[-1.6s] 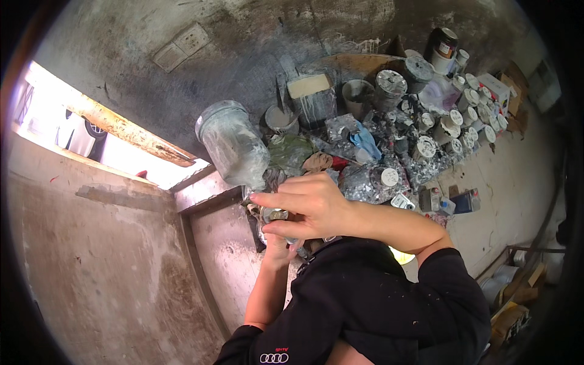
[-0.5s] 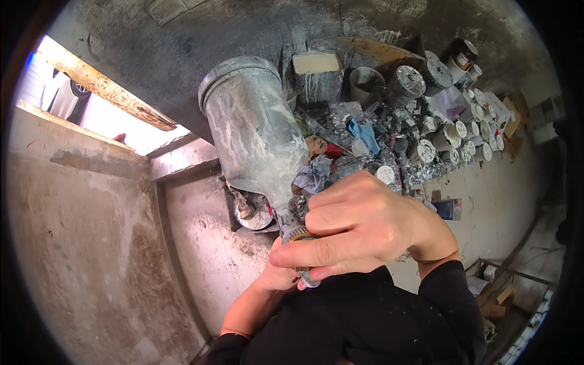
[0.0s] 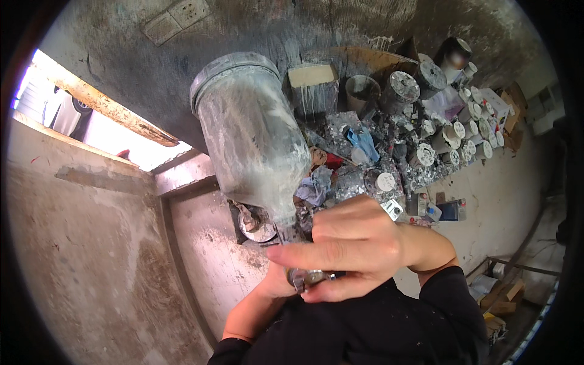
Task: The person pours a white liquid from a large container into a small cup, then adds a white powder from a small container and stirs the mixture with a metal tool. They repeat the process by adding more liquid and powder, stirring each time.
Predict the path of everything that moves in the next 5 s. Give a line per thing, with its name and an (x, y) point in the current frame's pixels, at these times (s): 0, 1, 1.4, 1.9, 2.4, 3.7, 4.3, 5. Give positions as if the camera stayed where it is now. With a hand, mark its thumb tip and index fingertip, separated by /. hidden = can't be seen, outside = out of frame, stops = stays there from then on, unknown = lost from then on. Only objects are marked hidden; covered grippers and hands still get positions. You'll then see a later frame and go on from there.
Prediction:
paint spray gun with cup: (262, 166) (274, 155) (270, 153) (277, 166) (284, 238) (291, 227) (290, 247) (328, 243)
round gray spray gun lid: (233, 70) (244, 49) (236, 71) (248, 110) (287, 225) (299, 205) (329, 236) (349, 197)
left hand: (328, 258)/(336, 238) (339, 250)/(348, 227) (333, 260)/(333, 244) (295, 229)/(293, 225) (307, 251)/(267, 204) (313, 223)/(282, 199) (324, 227)/(312, 198) (330, 240)/(322, 202)
right hand: (307, 285)/(275, 247) (322, 284)/(291, 246) (324, 256)/(295, 226) (320, 202)/(340, 88) (289, 245)/(278, 192) (298, 227)/(282, 195) (332, 261)/(304, 244) (354, 199)/(353, 199)

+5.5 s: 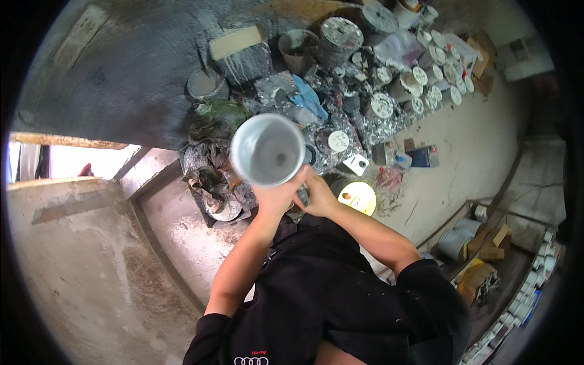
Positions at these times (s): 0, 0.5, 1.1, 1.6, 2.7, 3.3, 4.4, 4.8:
paint spray gun with cup: (272, 158) (276, 17) (246, 12) (256, 12) (275, 85) stops
light blue stained rag: (263, 153) (263, 153) (263, 153) (268, 147) (232, 167) (252, 152) (252, 155) (253, 146)
metal mixing ruler: (201, 62) (201, 62) (201, 62) (201, 62) (201, 62) (203, 67) (231, 146) (253, 166)
left hand: (301, 166)/(283, 148) (250, 206)/(237, 201) (259, 228)/(245, 225) (277, 158)/(260, 145) (240, 162)/(243, 163) (272, 164)/(245, 158) (242, 148)/(254, 148) (243, 135)/(254, 131)
right hand: (292, 195)/(290, 164) (349, 27)/(340, 10) outside (325, 14)/(327, 2) (298, 154)/(301, 143) (229, 77)/(233, 74) (261, 165)/(268, 173) (254, 152)/(257, 166)

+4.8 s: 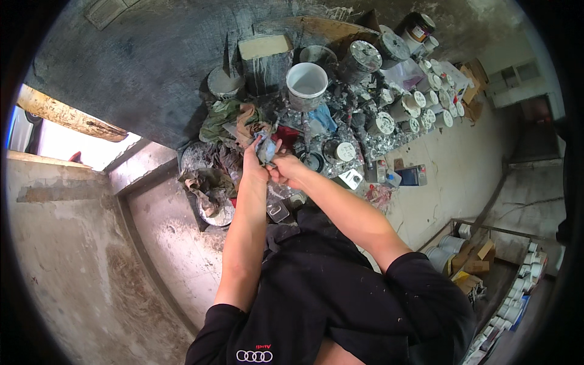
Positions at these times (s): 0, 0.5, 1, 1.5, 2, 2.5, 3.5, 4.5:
light blue stained rag: (266, 149) (241, 148) (260, 166) (260, 171) (259, 161) (250, 159) hidden hidden
metal mixing ruler: (272, 164) (287, 181) (304, 183) (306, 173) (251, 147) (296, 190) (372, 53) (367, 47)
left hand: (256, 137)/(267, 135) (232, 143)/(239, 140) (257, 155)/(269, 154) (267, 153)/(262, 170) (238, 150)/(259, 141) (238, 144)/(256, 145) (233, 196)/(223, 198) (242, 265)/(240, 269)
right hand: (268, 154)/(270, 167) (316, 194)/(325, 215) (333, 206)/(347, 215) (332, 173)/(342, 178) (269, 171)/(273, 177) (318, 208)/(330, 212) (400, 82)/(382, 90) (443, 64)/(439, 71)

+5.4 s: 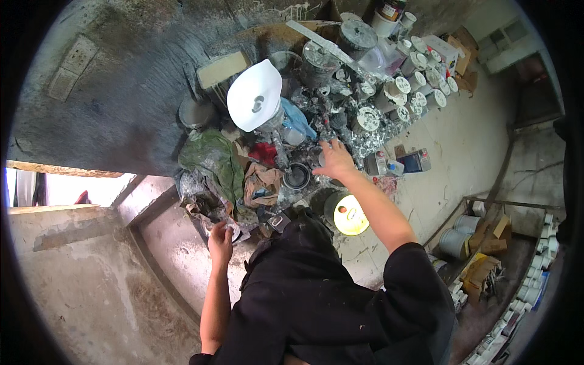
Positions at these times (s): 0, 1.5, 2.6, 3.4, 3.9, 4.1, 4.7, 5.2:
small white paint jar: (322, 161) (305, 180) (313, 189) (311, 191) (311, 195) (310, 191) (304, 195) (306, 188)
white jar lid with handwriting: (327, 158) (311, 186) (306, 207) (295, 218) (287, 233) (294, 215) (249, 244) (260, 224)
left hand: (229, 228)/(225, 223) (324, 193)/(292, 164) (325, 203)/(298, 177) (329, 206)/(300, 179) (331, 210)/(304, 180) (329, 205)/(301, 178) (329, 209)/(300, 180) (325, 204)/(293, 176)
right hand: (316, 169)/(323, 143) (318, 216)/(321, 162) (326, 232)/(315, 171) (318, 231)/(305, 186) (321, 238)/(278, 218) (312, 222)/(326, 178) (319, 227)/(286, 181) (331, 202)/(308, 165)

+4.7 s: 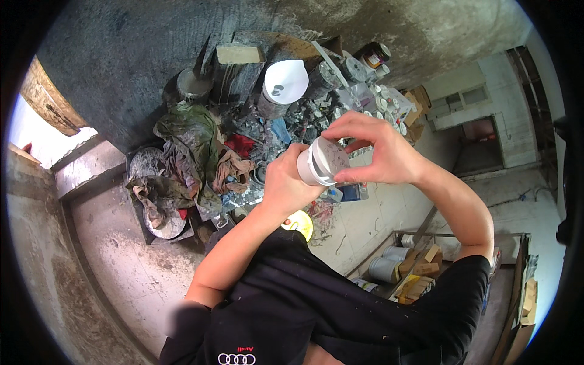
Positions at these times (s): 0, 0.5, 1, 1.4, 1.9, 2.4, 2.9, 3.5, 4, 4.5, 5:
small white paint jar: (310, 167) (315, 160) (326, 166) (321, 165) (326, 170) (342, 183) (315, 197) (315, 164) (314, 159) (337, 157) (381, 221)
white jar lid with handwriting: (330, 158) (331, 150) (347, 150) (340, 150) (339, 150) (351, 158) (303, 157) (299, 148) stops
left hand: (333, 179)/(312, 153) (332, 173)/(310, 147) (340, 179)/(318, 153) (334, 178)/(314, 150) (335, 183)/(318, 157) (347, 194)/(336, 168) (323, 200)/(314, 179) (328, 165)/(317, 148) (323, 157)/(314, 140) (340, 164)/(330, 138) (366, 228)/(363, 189)
right hand: (344, 178)/(327, 137) (349, 164)/(336, 134) (357, 141)/(343, 138) (354, 147)/(338, 132) (344, 144)/(336, 147) (357, 159)/(353, 156) (309, 158)/(298, 161) (357, 113)/(357, 112) (357, 95)/(358, 94) (338, 170)/(350, 140) (370, 224)/(392, 213)

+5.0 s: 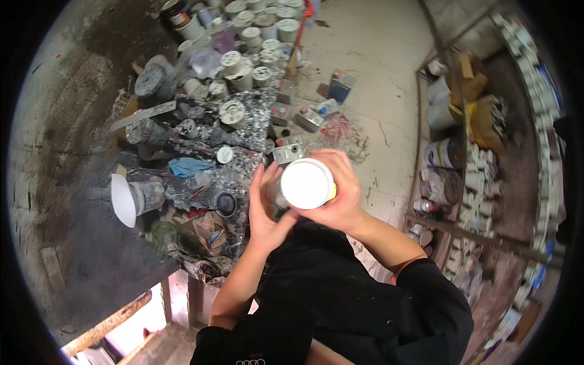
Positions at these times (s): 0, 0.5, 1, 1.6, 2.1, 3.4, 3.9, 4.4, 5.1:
small white paint jar: (307, 184) (420, 274) (464, 292) (477, 288) (480, 286) (479, 286) (476, 284) (473, 270) (395, 248)
clear plastic cup: hidden hidden hidden hidden (546, 265) (549, 267) hidden (520, 285) (338, 283)
left hand: (298, 208)/(262, 163) (391, 229)/(394, 202) (528, 281)/(532, 280) (542, 284)/(544, 281) (543, 271)/(543, 268) (552, 267)/(554, 265) unknown
right hand: (298, 200)/(307, 162) (407, 280)/(433, 268) (457, 293)/(471, 291) (473, 287)/(483, 286) (475, 286)/(486, 285) (474, 286)/(484, 285) (471, 284)/(483, 282) (466, 273)/(480, 264) (385, 260)/(395, 240)

